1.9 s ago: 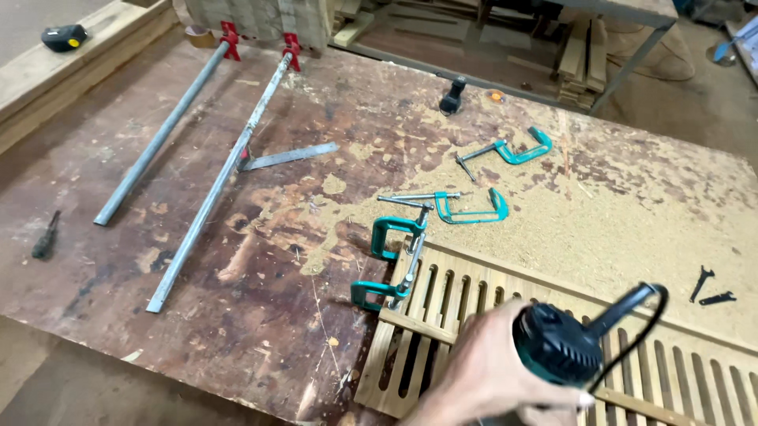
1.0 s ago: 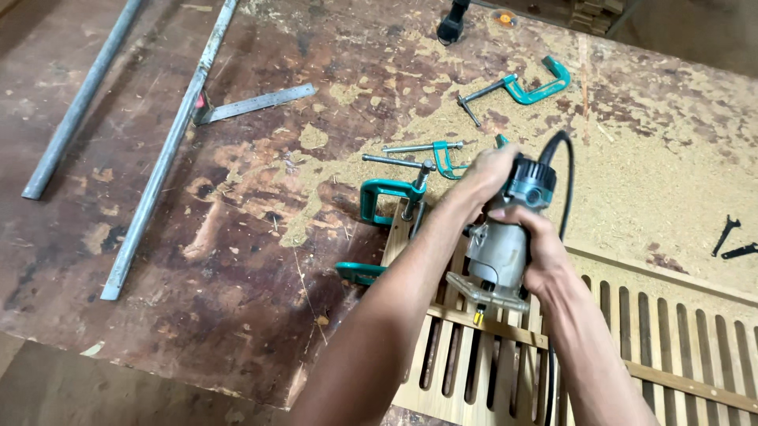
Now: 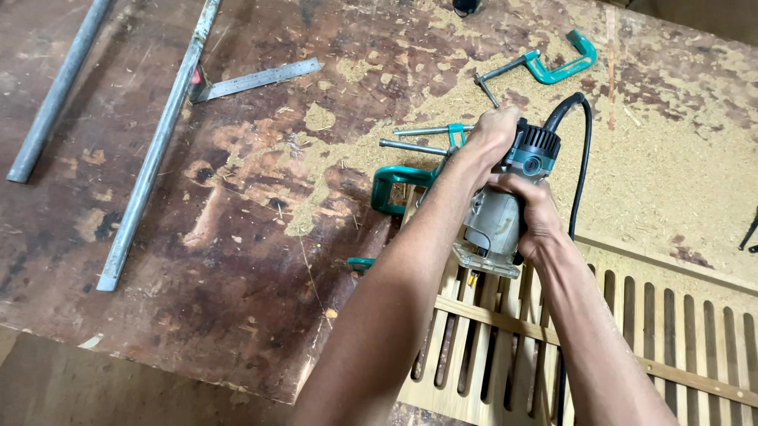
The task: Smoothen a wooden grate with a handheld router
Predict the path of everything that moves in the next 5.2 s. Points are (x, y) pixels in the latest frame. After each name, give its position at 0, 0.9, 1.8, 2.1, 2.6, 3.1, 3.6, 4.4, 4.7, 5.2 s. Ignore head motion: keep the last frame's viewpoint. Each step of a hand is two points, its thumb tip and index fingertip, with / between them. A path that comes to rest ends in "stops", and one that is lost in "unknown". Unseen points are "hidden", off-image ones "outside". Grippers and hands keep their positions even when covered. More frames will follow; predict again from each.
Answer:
black and teal handheld router: (508, 199) (484, 193) (482, 194) (484, 196) (484, 195) (488, 201) (487, 216) (478, 234) stops
left hand: (522, 118)/(517, 130) (395, 284)/(403, 247) (444, 243)/(428, 227) (443, 246)/(428, 230) (442, 249)/(428, 232) (439, 250)/(429, 231) (432, 250)/(427, 236) (407, 290)/(413, 252) (426, 281)/(420, 251) (434, 282)/(423, 252)
right hand: (488, 184)/(495, 176) (450, 178)/(463, 180) (450, 182)/(454, 182) (454, 183)/(447, 179) (456, 194)/(451, 185) (458, 200)/(469, 190) (449, 226)/(456, 214) (442, 242)/(454, 226) (444, 247)/(451, 230) (450, 249)/(472, 221)

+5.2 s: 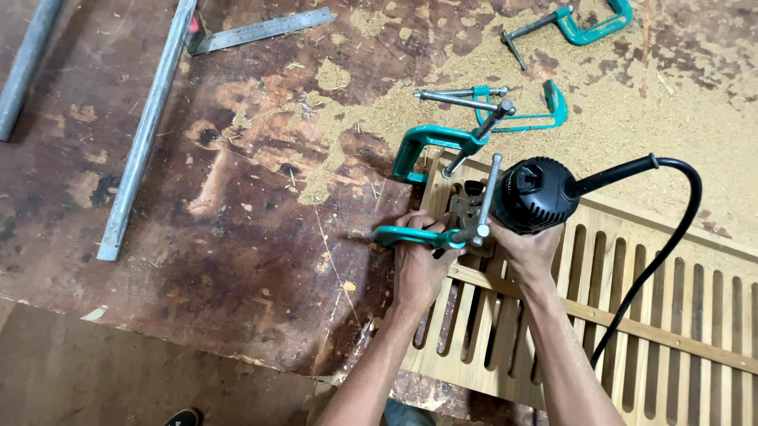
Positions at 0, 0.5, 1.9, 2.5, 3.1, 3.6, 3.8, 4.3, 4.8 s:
black and teal handheld router: (516, 201) (519, 206) (515, 195) (516, 189) (517, 186) (518, 179) (519, 177) (519, 172) (521, 171)
left hand: (459, 252)/(448, 220) (457, 247)/(450, 222) (448, 240)/(446, 226) (452, 229)/(448, 222) (452, 228)/(448, 219) (452, 229)/(449, 214) (451, 228)/(448, 215) (449, 230)/(449, 212) (454, 237)/(451, 211)
right hand: (483, 217)/(509, 187) (472, 203)/(510, 185) (473, 192)/(503, 177) (469, 185)/(510, 165) (470, 187)/(513, 165) (476, 176)/(507, 160) (478, 172)/(507, 158) (476, 166)/(506, 154) (478, 166)/(505, 152)

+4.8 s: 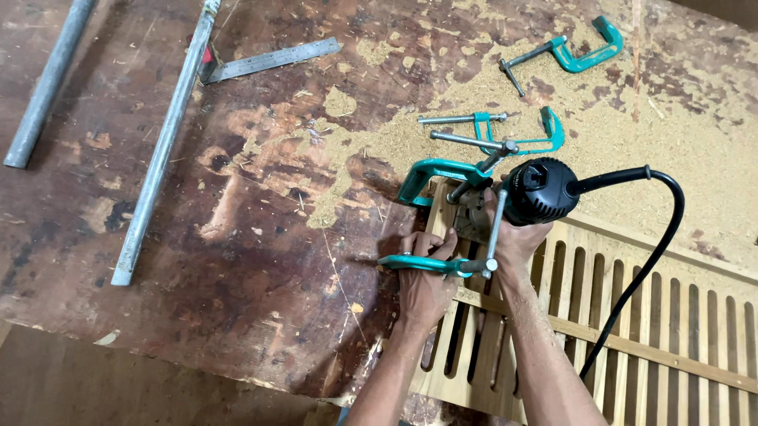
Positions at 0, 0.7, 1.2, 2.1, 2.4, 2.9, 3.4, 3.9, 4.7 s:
black and teal handheld router: (522, 198) (525, 199) (523, 205) (521, 216) (522, 213) (521, 231) (520, 244) (520, 237) (522, 238)
left hand: (458, 259)/(456, 235) (462, 270)/(459, 234) (459, 266)/(459, 237) (474, 317)/(490, 291) (450, 309)/(463, 279) (464, 312)/(442, 252) (471, 310)/(458, 248) (465, 305)/(438, 251) (462, 311)/(427, 270)
right hand: (481, 192)/(507, 180) (481, 197)/(512, 179) (482, 208)/(510, 187) (485, 224)/(506, 200) (486, 216)/(509, 193) (470, 231)/(497, 214) (477, 245)/(497, 224) (478, 242)/(501, 218) (471, 243)/(493, 222)

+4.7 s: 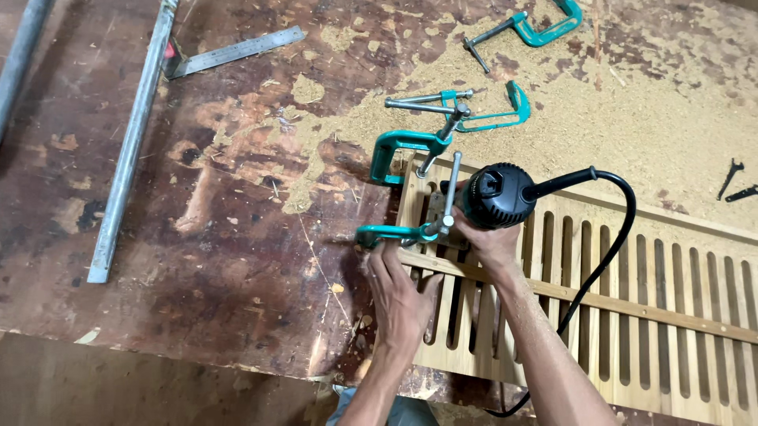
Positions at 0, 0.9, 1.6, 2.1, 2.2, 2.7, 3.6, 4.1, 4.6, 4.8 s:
black and teal handheld router: (487, 202) (484, 221) (482, 219) (478, 214) (478, 213) (480, 193) (484, 167) (483, 171) (480, 200) (479, 211)
left hand: (438, 280)/(400, 242) (444, 277)/(424, 221) (443, 275)/(415, 220) stops
right hand: (440, 212)/(458, 190) (443, 228)/(463, 204) (439, 226)/(466, 201) (424, 226)/(460, 192) (423, 222)/(457, 188) (426, 204)/(456, 172) (437, 168)/(463, 143) (455, 179)/(473, 161) (441, 206)/(469, 188) (440, 217)/(467, 193)

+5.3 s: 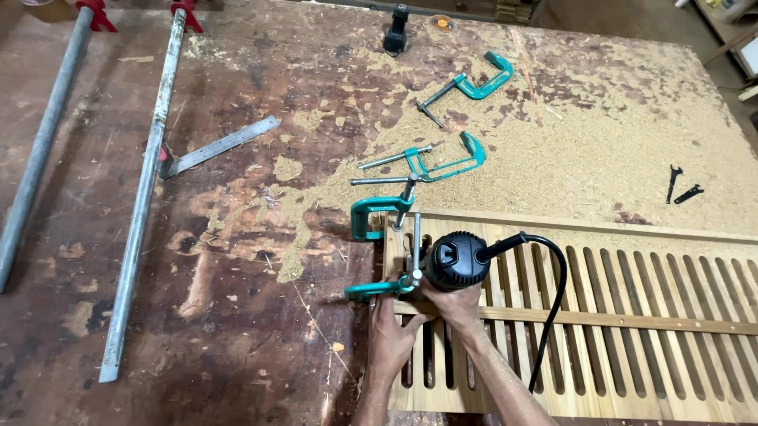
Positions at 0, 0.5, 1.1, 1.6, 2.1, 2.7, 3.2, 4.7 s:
black and teal handheld router: (450, 264) (447, 246) (446, 216) (450, 220) (451, 242) (454, 265) (453, 262) (447, 218)
left hand: (429, 315)/(397, 273) (431, 314)/(397, 273) (431, 314)/(401, 271) (432, 313)/(400, 272) (433, 314)/(402, 272) (430, 314)/(399, 277) (433, 315)/(399, 278) (412, 277)/(408, 251)
right hand: (419, 270)/(443, 244) (411, 260)/(434, 236) (413, 224)/(437, 203) (416, 231)/(438, 208) (416, 256)/(433, 240) (425, 277)/(444, 245) (423, 277)/(439, 246) (416, 210)/(431, 212)

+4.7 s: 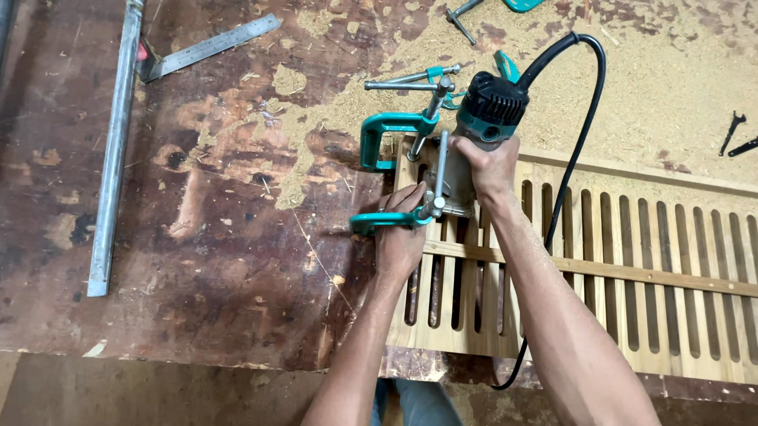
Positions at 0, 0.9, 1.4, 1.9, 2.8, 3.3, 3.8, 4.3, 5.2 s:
black and teal handheld router: (477, 144) (492, 134) (495, 135) (494, 142) (499, 152) (502, 163) (501, 173) (512, 169) (502, 175)
left hand: (427, 212)/(425, 183) (432, 230)/(413, 209) (462, 218)/(450, 187) (458, 204)/(449, 184) (460, 216)/(450, 192) (459, 222)/(448, 198) (459, 228)/(446, 199) (519, 192)/(491, 133) (464, 239)/(449, 201)
right hand: (441, 131)/(458, 136) (469, 124)/(480, 123) (468, 130)/(479, 129) (470, 127)/(480, 128) (474, 147)/(490, 150) (464, 167)/(492, 152) (469, 177)/(497, 161) (464, 184)/(486, 174) (465, 181)/(489, 159)

